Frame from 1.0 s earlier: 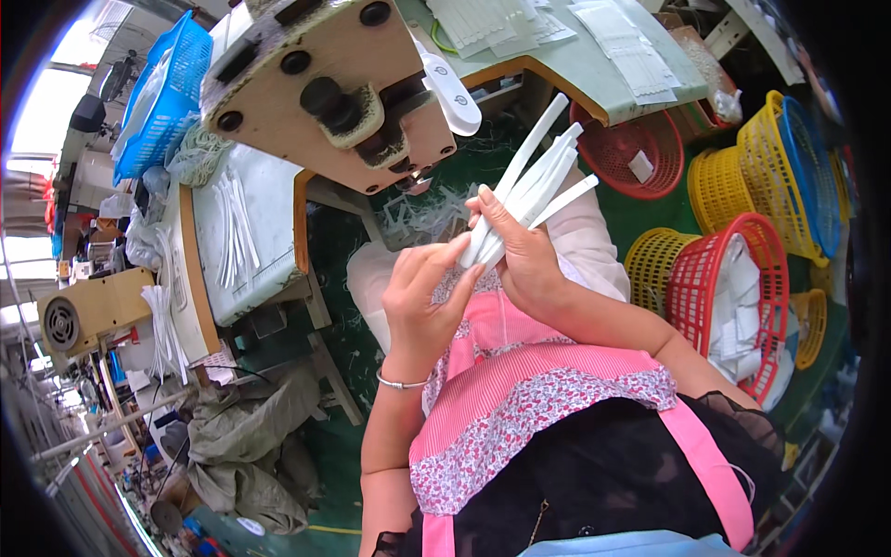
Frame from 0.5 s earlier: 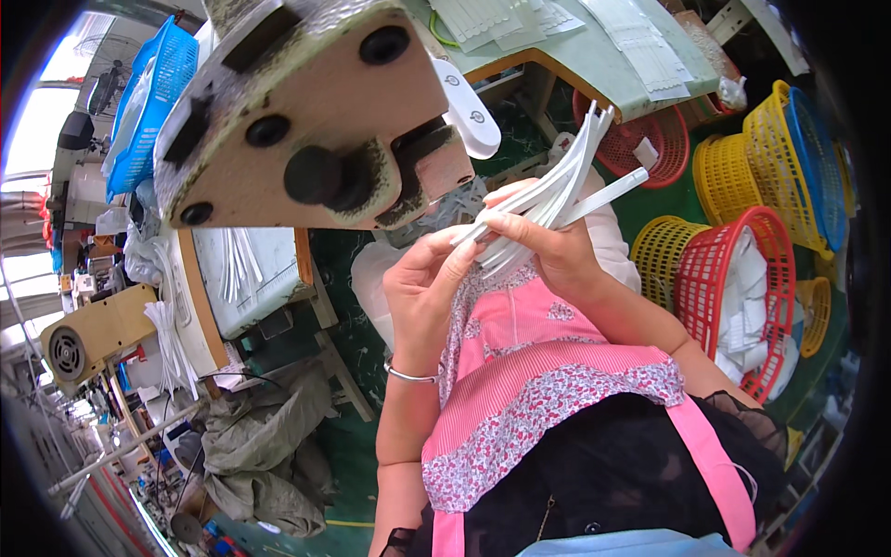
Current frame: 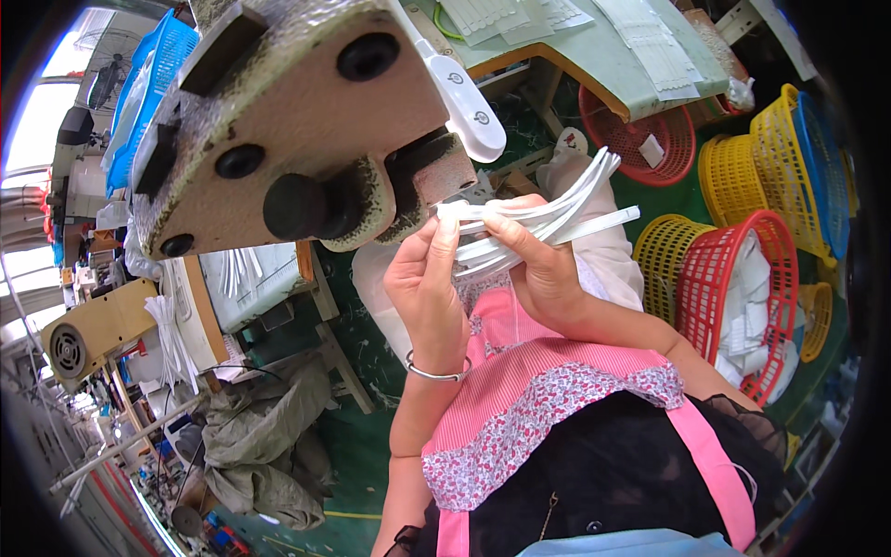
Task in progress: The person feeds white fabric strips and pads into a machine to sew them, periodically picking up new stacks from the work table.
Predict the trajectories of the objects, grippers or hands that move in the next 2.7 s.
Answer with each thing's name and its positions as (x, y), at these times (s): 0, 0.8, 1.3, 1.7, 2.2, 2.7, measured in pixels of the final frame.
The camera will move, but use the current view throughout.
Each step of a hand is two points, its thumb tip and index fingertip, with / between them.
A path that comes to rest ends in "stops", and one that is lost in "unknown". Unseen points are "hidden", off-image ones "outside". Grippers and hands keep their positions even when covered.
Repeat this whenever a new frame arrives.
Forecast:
bundle of white fabric strips: (540, 223) (535, 215) (536, 207) (521, 179) (512, 175) (515, 172)
left hand: (446, 225)/(453, 212) (430, 226)/(440, 217) (436, 227)/(444, 225) (428, 223)/(434, 219) (384, 247)/(396, 245) (404, 235)/(405, 228)
right hand: (498, 225)/(498, 209) (485, 225)/(481, 206) (491, 219)/(488, 204) (492, 202)/(486, 179) (476, 202)/(470, 177) (476, 201)/(472, 182)

